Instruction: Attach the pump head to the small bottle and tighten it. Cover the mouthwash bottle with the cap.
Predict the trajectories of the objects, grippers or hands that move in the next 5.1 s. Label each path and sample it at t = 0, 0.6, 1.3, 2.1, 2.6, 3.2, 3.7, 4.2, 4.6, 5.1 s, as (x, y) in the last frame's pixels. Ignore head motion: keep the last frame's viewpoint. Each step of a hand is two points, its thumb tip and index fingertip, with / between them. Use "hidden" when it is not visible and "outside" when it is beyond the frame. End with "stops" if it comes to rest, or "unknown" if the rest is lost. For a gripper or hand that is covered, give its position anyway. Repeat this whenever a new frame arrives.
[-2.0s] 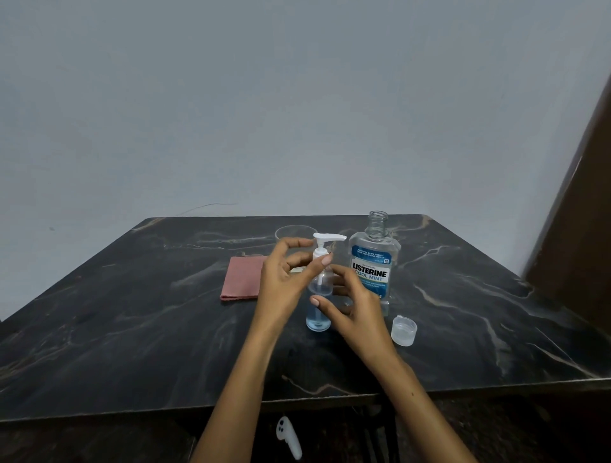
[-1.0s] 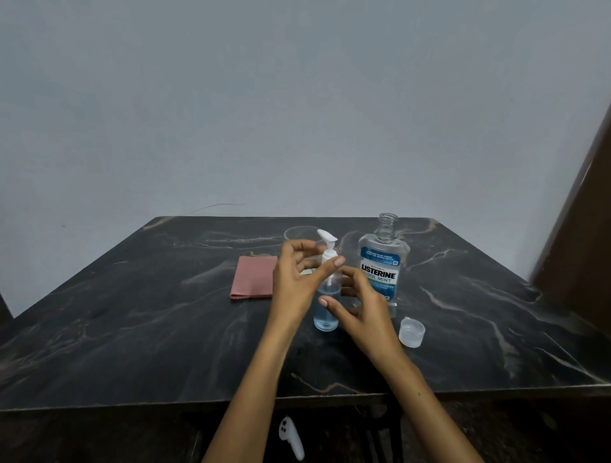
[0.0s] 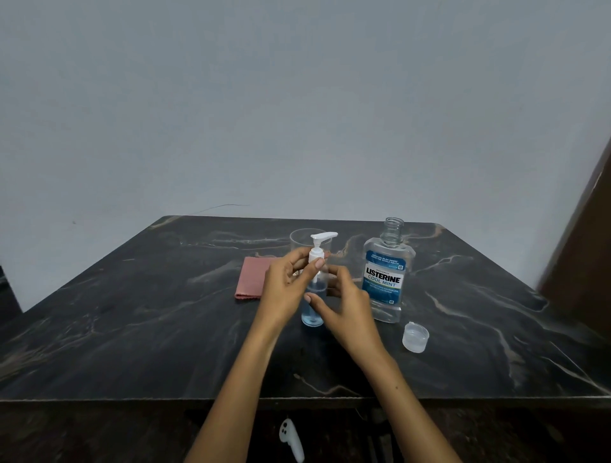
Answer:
Listerine mouthwash bottle: (385, 275) (385, 275) (387, 276) (388, 278) (387, 279) (387, 279) (387, 279) (388, 278) (388, 278) (401, 278)
translucent mouthwash cap: (415, 337) (415, 337) (418, 331) (404, 225) (393, 226) (394, 226) (392, 229) (393, 230) (393, 230) (404, 228)
left hand: (323, 260)/(325, 248) (357, 291)/(354, 276) (397, 290)/(363, 241) (396, 291)/(375, 241) (394, 291)/(369, 242) (393, 291)/(368, 241) (392, 291)/(368, 241) (394, 291)/(368, 243) (393, 291)/(367, 246) (410, 288)/(377, 249)
right hand: (305, 294)/(319, 266) (397, 317)/(412, 322) (404, 340)/(428, 322) (408, 234)/(404, 213) (388, 231)/(380, 213) (377, 233)/(386, 219) (386, 232)/(397, 219) (393, 233)/(385, 218) (384, 232)/(386, 218) (395, 236)/(402, 216)

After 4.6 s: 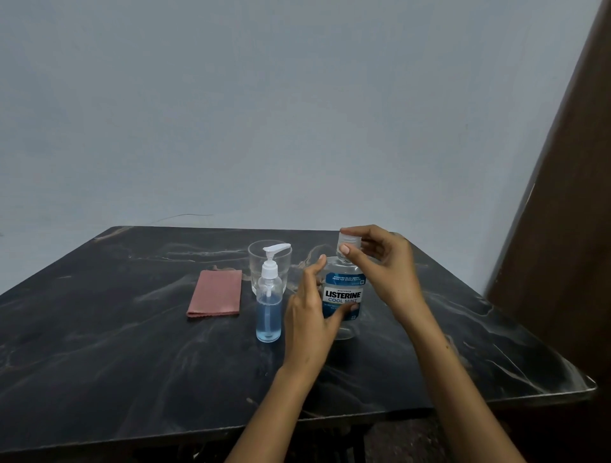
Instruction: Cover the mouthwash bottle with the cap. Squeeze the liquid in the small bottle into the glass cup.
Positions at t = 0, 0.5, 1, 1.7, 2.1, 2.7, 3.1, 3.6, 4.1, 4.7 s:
small clear bottle of blue liquid: (269, 310) (269, 310) (269, 310) (246, 305) (238, 304) (237, 306) (249, 313) (316, 312) (337, 302) (347, 322)
white pump head: (271, 259) (271, 259) (271, 259) (250, 259) (244, 258) (243, 259) (259, 259) (327, 249) (329, 238) (302, 266)
Listerine mouthwash bottle: (344, 292) (357, 292) (366, 288) stops
translucent mouthwash cap: (349, 242) (360, 241) (377, 241) stops
clear glass cup: (269, 266) (269, 266) (269, 266) (269, 266) (272, 270) (285, 305) (284, 308) (281, 308) (279, 312) (272, 318)
left hand: (351, 304)/(325, 258) (367, 300)/(335, 261) (363, 302)/(343, 259) (263, 307)/(238, 287) (253, 307)/(229, 291) (254, 308)/(229, 289) (274, 311)/(241, 290) (299, 324)/(256, 280) (302, 329)/(267, 280) (293, 332)/(258, 287)
right hand: (340, 245)/(342, 231) (351, 248)/(358, 229) (375, 247)/(388, 219) (276, 285)/(296, 258) (257, 275)/(289, 250) (277, 320)/(302, 277) (264, 308)/(294, 276) (309, 286)/(330, 241) (327, 250)/(321, 211) (301, 257)/(293, 261)

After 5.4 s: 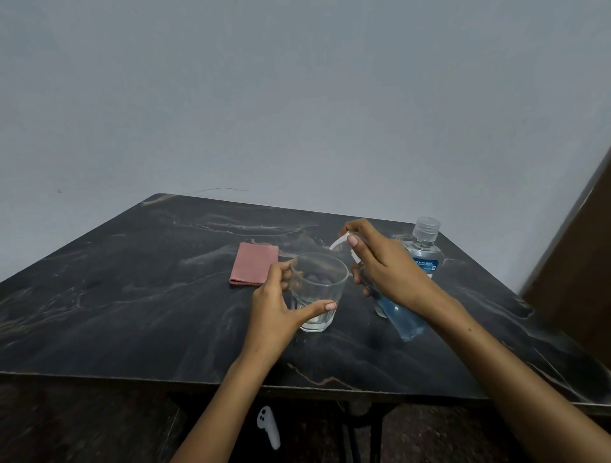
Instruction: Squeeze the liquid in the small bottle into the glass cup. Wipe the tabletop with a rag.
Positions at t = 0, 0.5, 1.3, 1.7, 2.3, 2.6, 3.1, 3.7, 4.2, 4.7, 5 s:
small clear bottle of blue liquid: (391, 305) (393, 307) (392, 312) (370, 305) (359, 300) (344, 281) (342, 255) stops
white pump head: (345, 242) (347, 240) (349, 248) (373, 247) (373, 249) (353, 235) (353, 215) stops
Listerine mouthwash bottle: (421, 264) (421, 264) (421, 264) (421, 264) (421, 264) (421, 264) (421, 264) (421, 264) (424, 272) (403, 246) (397, 244)
translucent mouthwash cap: (426, 229) (426, 229) (426, 229) (426, 229) (426, 229) (426, 229) (426, 229) (426, 229) (423, 227) (406, 208) (401, 205)
clear glass cup: (318, 291) (317, 292) (317, 292) (317, 291) (316, 290) (305, 269) (311, 251) stops
left hand: (337, 306)/(304, 263) (335, 305)/(302, 263) (335, 306)/(302, 262) (336, 306)/(302, 262) (332, 306)/(302, 261) (317, 278)/(289, 241) (320, 260)/(299, 229) (330, 270)/(323, 253) (401, 292)/(399, 270) (395, 265)/(373, 245) (394, 266)/(370, 248)
right hand: (346, 234)/(341, 238) (349, 234)/(341, 233) (352, 236)/(348, 240) (353, 279)/(364, 227) (346, 287)/(369, 261) (336, 271)/(354, 244) (341, 246)/(353, 236) (359, 304)/(364, 284) (402, 303)/(420, 281) (396, 267)/(402, 262) (403, 258)/(397, 258)

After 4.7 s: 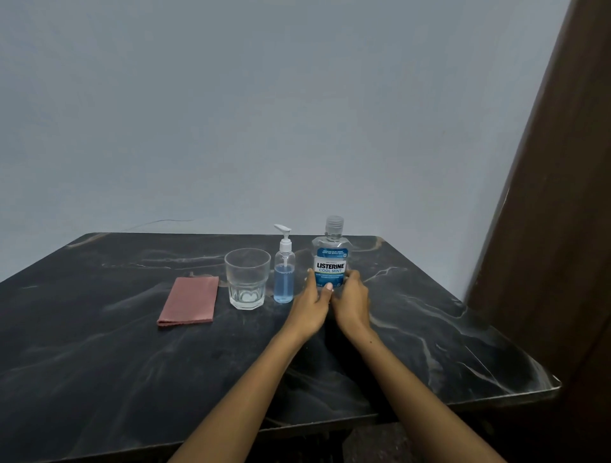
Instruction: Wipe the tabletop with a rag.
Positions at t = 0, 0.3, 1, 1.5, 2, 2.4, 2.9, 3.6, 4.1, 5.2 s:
folded pink rag: (189, 301) (189, 301) (185, 298) (186, 284) (193, 360) (298, 336) (265, 337) (293, 329) (358, 357) (369, 333)
left hand: (330, 282)/(311, 264) (330, 284)/(308, 267) (144, 320)/(154, 307) (146, 322)/(157, 310) (152, 341)/(155, 320) (209, 351)/(203, 321) (220, 360)/(217, 330) (241, 359)/(234, 332) (319, 353)/(315, 327) (320, 353)/(314, 327)
right hand: (335, 284)/(340, 278) (339, 274)/(336, 275) (172, 317)/(184, 305) (191, 287)/(181, 290) (164, 376)/(172, 342) (284, 342)/(287, 320) (252, 342)/(257, 316) (282, 335)/(285, 312) (339, 364)/(336, 337) (352, 332)/(351, 325)

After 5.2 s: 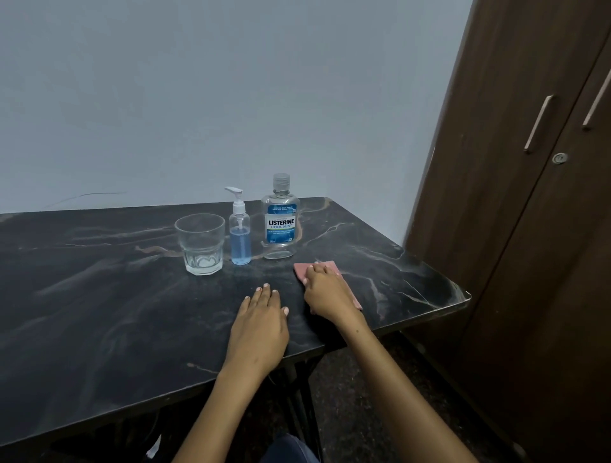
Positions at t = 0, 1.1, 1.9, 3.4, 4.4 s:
folded pink rag: (325, 281) (255, 305) (208, 324) (217, 320) (145, 283)
left hand: (283, 301)/(275, 280) (196, 315)/(198, 291) (116, 331)/(123, 304) (89, 334)/(86, 310) (130, 306)/(141, 286)
right hand: (310, 281)/(308, 275) (236, 311)/(226, 300) (185, 329)/(177, 308) (213, 310)/(187, 315) (153, 303)/(148, 281)

